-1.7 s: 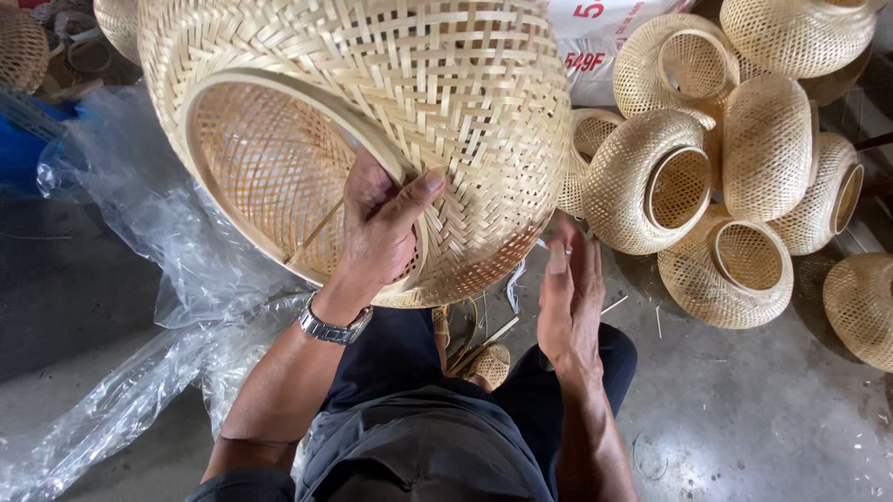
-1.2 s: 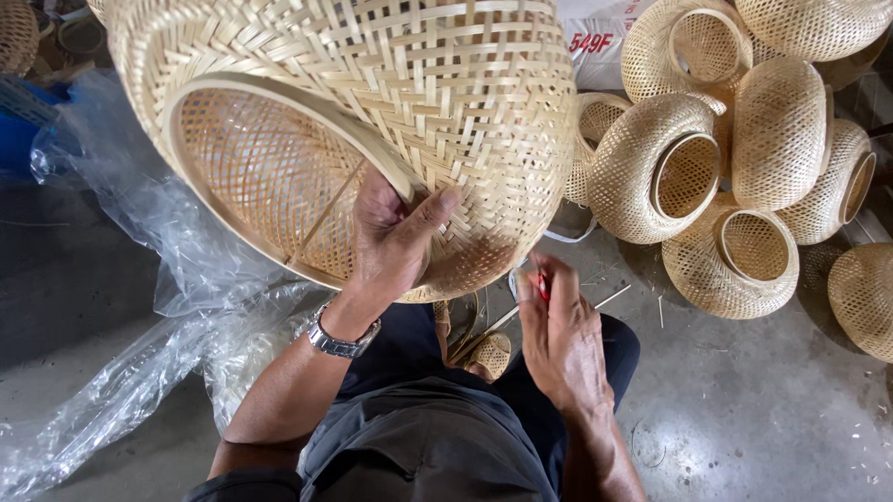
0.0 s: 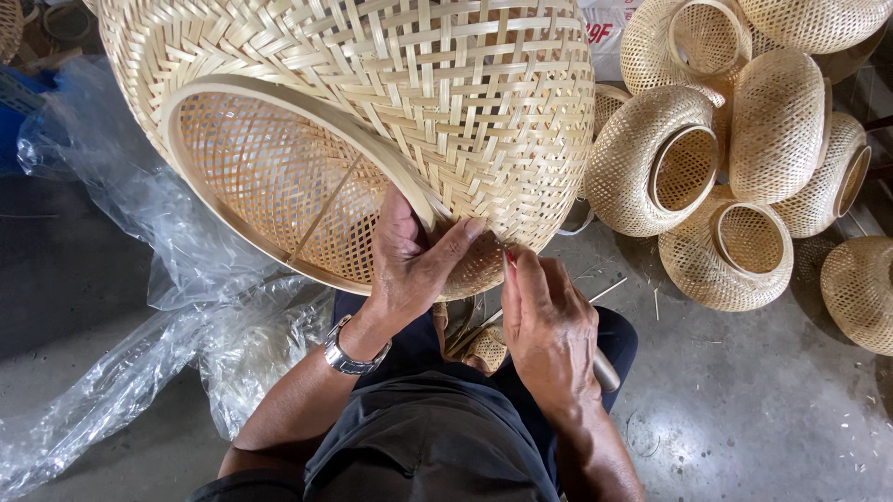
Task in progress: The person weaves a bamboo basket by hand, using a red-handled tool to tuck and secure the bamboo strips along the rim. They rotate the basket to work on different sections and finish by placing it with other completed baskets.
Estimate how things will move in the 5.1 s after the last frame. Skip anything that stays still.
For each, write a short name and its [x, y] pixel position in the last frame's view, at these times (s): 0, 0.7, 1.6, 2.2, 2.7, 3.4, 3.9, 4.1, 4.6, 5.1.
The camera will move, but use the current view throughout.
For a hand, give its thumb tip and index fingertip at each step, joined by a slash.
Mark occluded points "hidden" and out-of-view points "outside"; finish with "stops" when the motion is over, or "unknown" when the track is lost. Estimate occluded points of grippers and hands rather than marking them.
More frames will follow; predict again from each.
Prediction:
left hand: [473, 222]/[450, 180] [469, 223]/[447, 192] [469, 224]/[446, 193] [465, 224]/[450, 200] [464, 225]/[448, 202] [456, 210]/[442, 183] [459, 203]/[440, 179] [459, 206]/[440, 183] [456, 209]/[433, 182] [454, 204]/[427, 178]
right hand: [509, 271]/[519, 257] [505, 270]/[513, 262] [504, 261]/[517, 246] [504, 259]/[515, 251] [502, 256]/[514, 251] [504, 255]/[512, 255] [497, 255]/[509, 254] [500, 256]/[510, 254] [491, 257]/[500, 261] [494, 262]/[507, 256]

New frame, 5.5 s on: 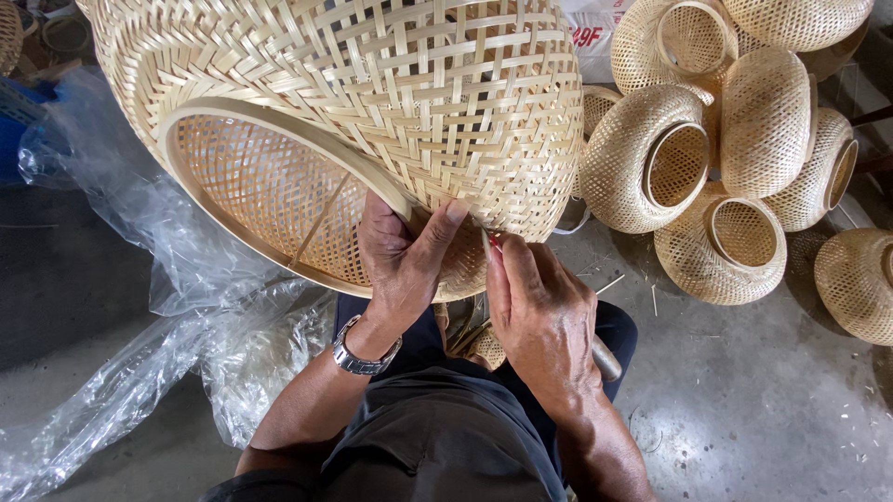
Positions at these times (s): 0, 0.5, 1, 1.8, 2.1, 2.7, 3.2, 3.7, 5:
large woven bamboo basket: [343, 117] [344, 116] [337, 115] [333, 119] [336, 118] [333, 117] [349, 115] [372, 112] [389, 117]
knife with red band and long handle: [495, 243] [496, 237] [492, 233] [502, 239] [502, 237] [502, 236] [508, 241] [535, 249] [687, 222]
left hand: [455, 210]/[433, 185] [458, 207]/[435, 179] [451, 205]/[433, 190] [451, 218]/[424, 188] [450, 219]/[424, 185] [451, 225]/[421, 176] [464, 226]/[433, 180] [472, 236]/[448, 186] [495, 236]/[482, 193]
right hand: [491, 254]/[506, 254] [494, 249]/[507, 250] [492, 246]/[504, 244] [502, 250]/[514, 254] [506, 250]/[524, 256] [502, 243]/[517, 227] [511, 253]/[533, 265] [533, 263]/[552, 270] [536, 221]/[480, 191]

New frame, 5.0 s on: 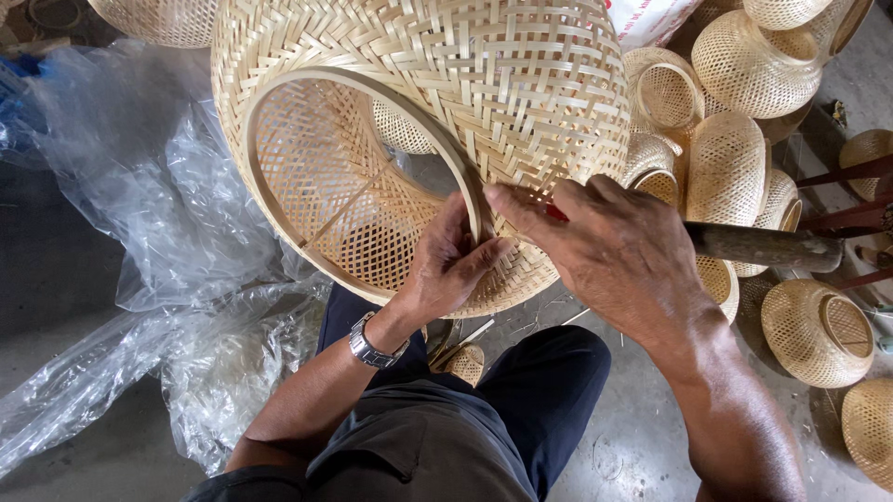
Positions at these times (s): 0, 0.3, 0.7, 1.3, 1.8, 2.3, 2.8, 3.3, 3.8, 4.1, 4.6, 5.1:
large woven bamboo basket: [421, 125] [423, 125] [417, 119] [388, 103] [373, 103] [366, 103] [364, 106] [376, 109] [407, 105] [417, 110] [411, 119] [407, 125]
knife with red band and long handle: [684, 237] [676, 253] [650, 181] [526, 227] [513, 209] [567, 219] [624, 252] [594, 206] [585, 212] [580, 221] [588, 289] [545, 278]
left hand: [508, 242]/[499, 203] [506, 246]/[501, 208] [469, 198]/[459, 146] [471, 154]/[490, 152] [466, 173]/[477, 181] [443, 171]/[455, 176] [437, 177]/[456, 176] [439, 150]/[434, 131] [411, 79]/[419, 88] [445, 96]/[427, 59] [465, 188]/[416, 101] [482, 213]/[446, 145]
right hand: [549, 231]/[503, 198] [537, 217]/[506, 191] [644, 173]/[652, 133] [508, 229]/[550, 172] [493, 216]/[520, 161] [538, 209]/[554, 166] [504, 227]/[487, 187] [571, 187]/[575, 168] [557, 188]/[573, 161] [559, 203]/[577, 173] [605, 236]/[587, 219] [540, 283]/[540, 260]

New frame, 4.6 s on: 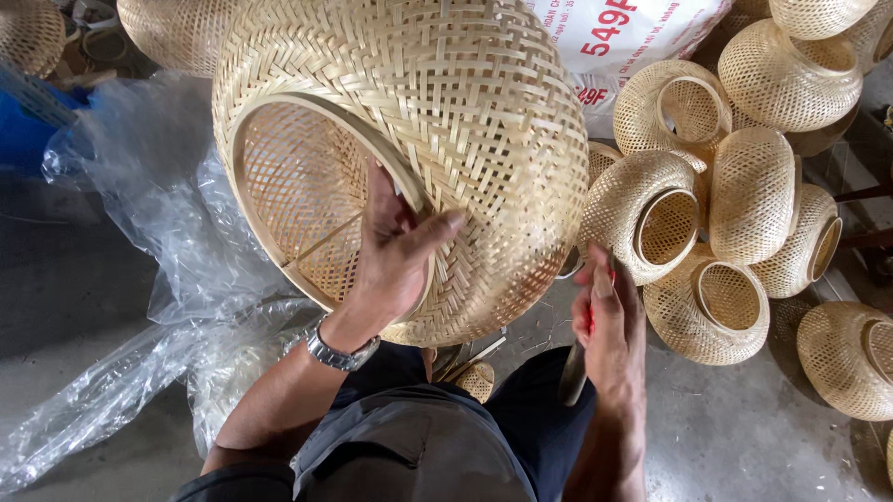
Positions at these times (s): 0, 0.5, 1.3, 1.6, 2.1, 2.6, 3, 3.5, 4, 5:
large woven bamboo basket: [400, 151] [395, 159] [378, 156] [373, 155] [366, 153] [362, 152] [357, 153] [354, 154] [358, 151] [370, 153]
knife with red band and long handle: [589, 318] [539, 309] [517, 279] [518, 272] [515, 265] [513, 268] [512, 294] [505, 284] [507, 278] [533, 300]
left hand: [455, 219]/[406, 133] [470, 244]/[433, 177] [476, 249]/[438, 196] [477, 243]/[439, 200] [479, 235]/[435, 190] [480, 237]/[434, 197] [478, 243]/[428, 206] [478, 246]/[425, 205] [474, 242]/[421, 197] [474, 250]/[424, 202]
right hand: [606, 265]/[591, 245] [533, 314]/[535, 290] [515, 299]/[524, 275] [518, 294]/[527, 271] [512, 282]/[524, 255] [510, 282]/[520, 253] [501, 301]/[523, 258] [502, 299]/[521, 257] [504, 288]/[517, 258] [501, 276]/[508, 245]

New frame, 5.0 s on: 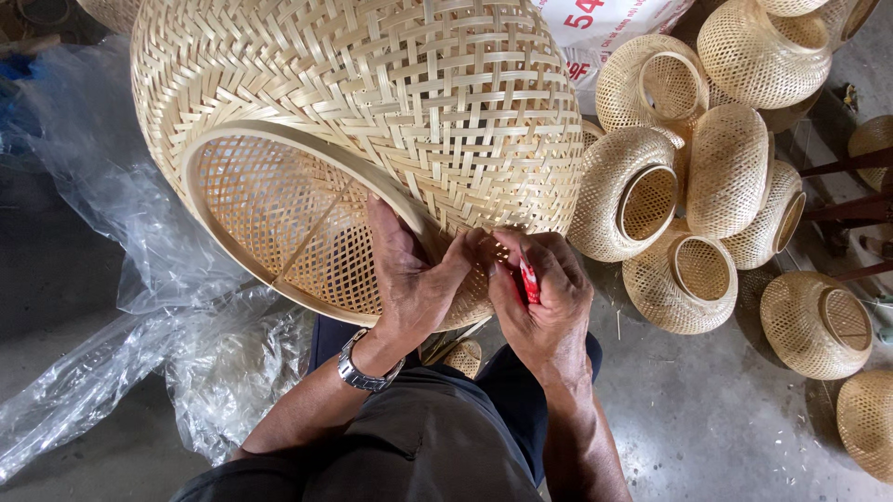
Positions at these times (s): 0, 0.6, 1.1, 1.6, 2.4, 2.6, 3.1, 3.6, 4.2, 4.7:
large woven bamboo basket: [359, 134] [355, 133] [354, 132] [360, 126] [417, 129] [417, 129] [394, 129] [390, 133] [388, 137] [383, 136]
knife with red band and long handle: [530, 283] [515, 262] [508, 259] [584, 262] [606, 233] [609, 239] [579, 247] [526, 270] [521, 269] [517, 264]
left hand: [468, 234]/[417, 185] [464, 235]/[402, 181] [464, 230]/[414, 188] [433, 225]/[387, 157] [431, 117]/[397, 45] [433, 124]/[404, 66] [478, 192]/[437, 131] [490, 233]/[436, 147] [492, 238]/[445, 163] [489, 235]/[431, 157]
right hand: [497, 259]/[504, 227] [489, 258]/[505, 229] [485, 253]/[504, 229] [550, 233]/[553, 214] [565, 212]/[599, 176] [576, 210]/[608, 178] [541, 223]/[578, 178] [526, 280]/[535, 263] [521, 282]/[535, 257] [519, 278]/[530, 254]

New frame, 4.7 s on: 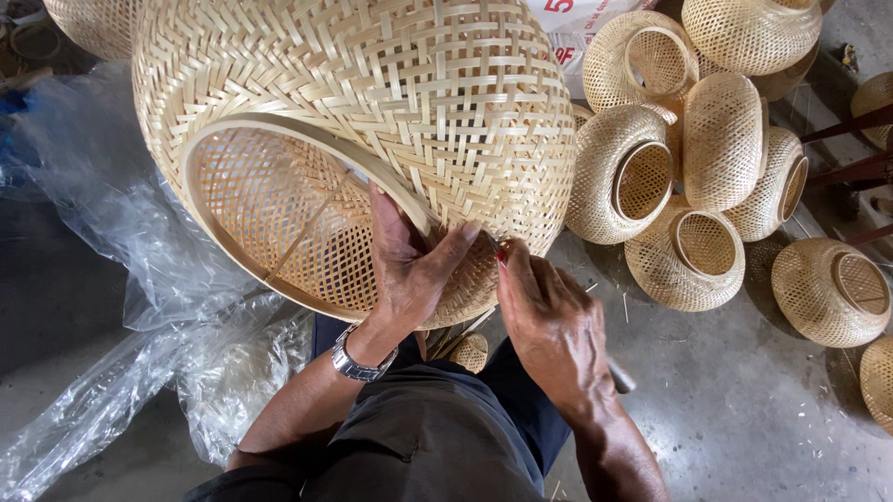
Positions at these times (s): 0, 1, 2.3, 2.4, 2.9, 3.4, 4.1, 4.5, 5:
large woven bamboo basket: [356, 137] [351, 134] [367, 131] [369, 133] [367, 137] [365, 140] [363, 137] [366, 138] [375, 138]
knife with red band and long handle: [502, 257] [497, 250] [519, 270] [512, 269] [531, 263] [610, 300] [515, 245] [528, 242] [654, 304]
left hand: [470, 228]/[406, 155] [469, 219]/[410, 153] [416, 206]/[396, 150] [417, 202]/[402, 150] [424, 204]/[417, 152] [421, 207]/[413, 153] [416, 198]/[408, 148] [421, 204]/[409, 152] [429, 210]/[417, 159]
right hand: [506, 270]/[515, 245] [498, 268]/[512, 238] [517, 275]/[524, 247] [511, 283]/[522, 247] [486, 277]/[479, 217] [477, 258]/[455, 217] [512, 260]/[514, 208] [494, 257]/[461, 206] [539, 205]/[529, 174]

